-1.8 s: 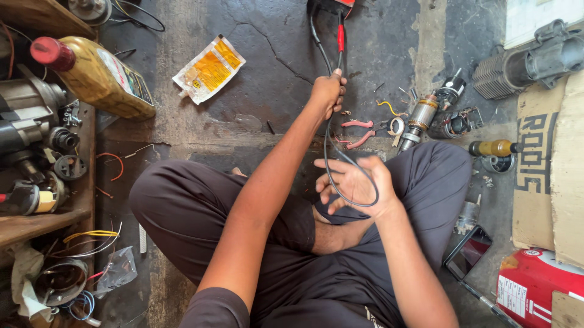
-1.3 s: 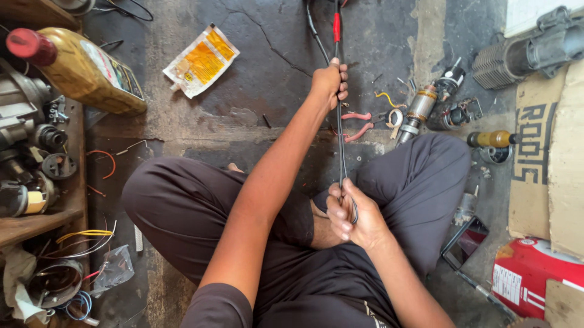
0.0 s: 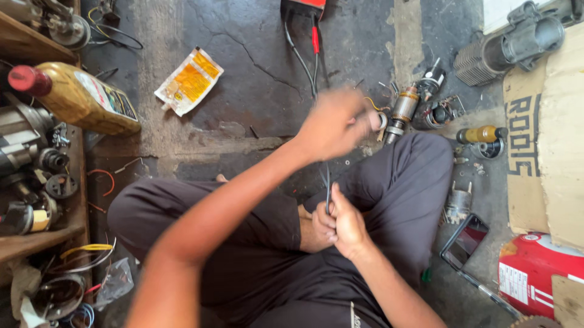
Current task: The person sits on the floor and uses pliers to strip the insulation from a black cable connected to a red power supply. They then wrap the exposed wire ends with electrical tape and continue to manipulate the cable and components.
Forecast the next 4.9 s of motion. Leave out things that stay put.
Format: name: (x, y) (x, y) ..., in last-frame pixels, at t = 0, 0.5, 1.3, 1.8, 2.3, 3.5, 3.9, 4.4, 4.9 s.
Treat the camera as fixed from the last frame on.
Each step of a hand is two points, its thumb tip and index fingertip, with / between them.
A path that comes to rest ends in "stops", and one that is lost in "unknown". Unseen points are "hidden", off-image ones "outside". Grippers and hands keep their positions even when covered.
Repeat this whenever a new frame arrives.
pink-handled needle-nose pliers: (334, 126) (334, 126) (334, 126) (334, 126) (331, 128) (362, 235) (336, 236) (339, 226) (336, 225)
black cable: (326, 173) (297, 118) (293, 121) (289, 124) (293, 124) (295, 139) (298, 144) (297, 136) (306, 140)
black cable with red sleeve: (316, 77) (307, 97) (306, 119) (289, 92) (298, 97) (298, 111) (301, 116) stops
left hand: (369, 124)/(361, 119) (360, 195)/(354, 147) (341, 214)/(319, 201) (343, 221)/(310, 208) (348, 225)/(321, 210) (328, 262)/(362, 172) (335, 263)/(368, 165) (333, 248)/(344, 201) (324, 220)/(336, 210)
right hand: (338, 185)/(337, 223) (357, 139)/(334, 139) (302, 58)/(306, 46) (327, 61)/(327, 61) (337, 114)/(354, 124) (361, 274)/(351, 234) (337, 268)/(325, 243) (339, 256)/(338, 226) (332, 258)/(332, 221)

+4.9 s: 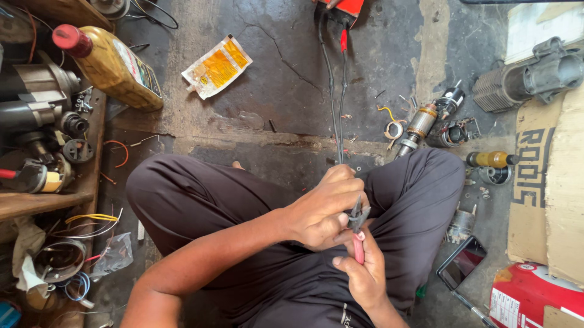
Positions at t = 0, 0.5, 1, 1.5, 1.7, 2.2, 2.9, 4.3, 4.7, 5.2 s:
pink-handled needle-nose pliers: (358, 230) (356, 230) (356, 229) (358, 227) (362, 227) (392, 231) (387, 156) (356, 136) (342, 133) (357, 152)
black cable: (337, 141) (335, 141) (336, 140) (341, 142) (345, 145) (321, 137) (299, 95) stops
black cable with red sleeve: (341, 114) (339, 111) (341, 111) (341, 112) (340, 110) (333, 105) (318, 92) (322, 95) (324, 95) (308, 99)
left hand: (346, 223)/(356, 215) (343, 222)/(360, 216) (341, 223)/(358, 218) (345, 227)/(360, 216) (348, 229)/(363, 220) (345, 181)/(365, 170) (355, 153)/(349, 146) (348, 151)/(347, 142) (345, 148)/(343, 151) (349, 161)/(348, 152)
right hand: (339, 263)/(343, 226) (335, 259)/(337, 231) (335, 257)/(338, 217) (342, 257)/(336, 226) (344, 251)/(342, 247) (367, 246)/(381, 221) (363, 197)/(355, 179) (351, 181)/(342, 159) (347, 165)/(340, 157) (359, 195)/(352, 189)

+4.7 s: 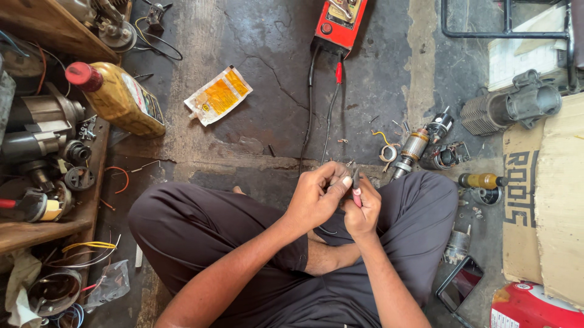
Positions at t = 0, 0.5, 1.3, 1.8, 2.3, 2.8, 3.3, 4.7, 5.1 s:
pink-handled needle-nose pliers: (356, 188) (366, 196) (366, 199) (359, 206) (323, 228) (419, 185) (368, 199) (343, 188) (348, 192)
black cable: (303, 146) (303, 146) (303, 146) (303, 146) (303, 146) (329, 155) (319, 154) (350, 138) (338, 149)
black cable with red sleeve: (328, 132) (314, 137) (326, 138) (324, 136) (281, 128) stops
left hand: (347, 179)/(345, 182) (351, 193)/(351, 185) (348, 199)/(343, 193) (336, 177)/(324, 177) (318, 177)/(323, 156) (362, 202)/(364, 205) (351, 197)/(348, 189) (344, 176)/(341, 180) (350, 179)/(346, 184)
right hand: (348, 194)/(342, 186) (361, 223)/(353, 217) (373, 236)/(365, 217) (341, 229)/(346, 222) (328, 234)/(330, 231) (387, 206)/(396, 199) (371, 242)/(357, 213) (437, 234)/(442, 227) (450, 246)/(452, 243)

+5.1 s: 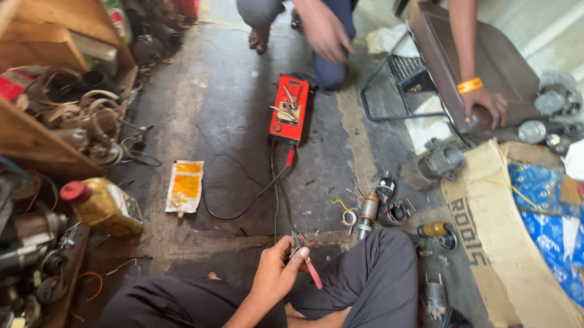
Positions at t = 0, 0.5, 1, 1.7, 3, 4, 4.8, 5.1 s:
pink-handled needle-nose pliers: (307, 261) (302, 255) (300, 250) (296, 240) (308, 242) (316, 253) (325, 261) (324, 262)
black cable: (276, 219) (270, 213) (269, 210) (271, 200) (275, 201) (275, 208) (283, 217) (281, 218)
green and yellow screwdriver: hidden hidden (424, 169) outside hidden hidden hidden hidden
left hand: (306, 248)/(304, 254) (303, 244)/(299, 247) (302, 240)/(298, 244) (295, 233)/(297, 234) (297, 237)/(294, 238) (305, 246)/(307, 247) (322, 268)/(297, 264) (322, 268)/(293, 267)
right hand: (425, 306)/(426, 304) (440, 266)/(441, 267) (448, 163)/(443, 163) (335, 225)/(336, 206) (316, 260)/(303, 237) (327, 273)/(318, 254) (352, 301)/(327, 274) (351, 307)/(326, 274)

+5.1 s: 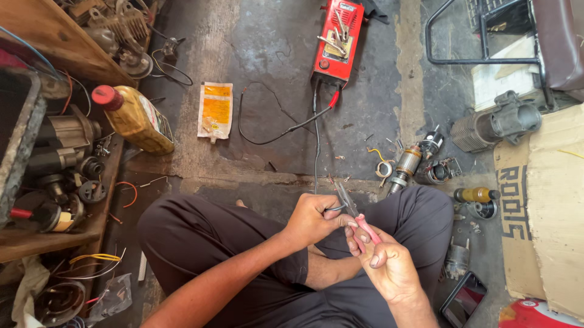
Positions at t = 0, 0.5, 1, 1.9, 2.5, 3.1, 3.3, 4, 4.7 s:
pink-handled needle-nose pliers: (358, 216) (361, 219) (361, 221) (398, 208) (355, 187) (339, 165) stops
black cable: (317, 164) (312, 167) (311, 165) (322, 172) (318, 166) (308, 176) (310, 174) stops
left hand: (356, 221)/(324, 216) (349, 210)/(350, 206) (348, 216)/(347, 212) (353, 231)/(355, 228) (344, 203)/(344, 200) (350, 220)/(351, 213) (351, 225)/(355, 217) (352, 228)/(355, 221) (352, 230)/(356, 223)
right hand: (380, 263)/(356, 226) (356, 254)/(350, 217) (363, 261)/(356, 237) (401, 248)/(399, 221) (349, 203)/(354, 183) (365, 224)/(369, 219) (368, 223)/(362, 231) (372, 232)/(365, 227) (370, 239)/(383, 227)

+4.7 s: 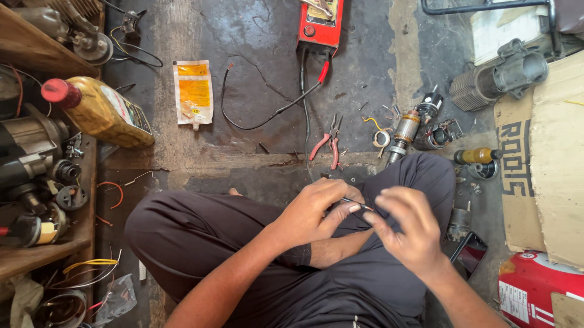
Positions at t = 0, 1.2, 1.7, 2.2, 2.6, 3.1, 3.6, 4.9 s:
pink-handled needle-nose pliers: (329, 140) (336, 128) (416, 173) (391, 182) (391, 185) (393, 198) (389, 219) (391, 200)
black cable: (307, 155) (302, 136) (294, 135) (298, 138) (298, 138) (296, 137) (295, 138) (303, 146)
left hand: (353, 209)/(357, 201) (343, 186)/(346, 177) (336, 179)/(336, 172) (339, 181)/(338, 176) (342, 185)/(337, 183) (338, 192)/(340, 188) (336, 205)/(342, 201) (348, 201)/(351, 193)
right hand: (372, 215)/(385, 203) (315, 143)/(327, 146) (418, 176)/(410, 175) (396, 192)/(402, 174) (404, 193)/(404, 179) (396, 205)/(405, 200) (417, 248)/(411, 242) (399, 203)/(396, 197)

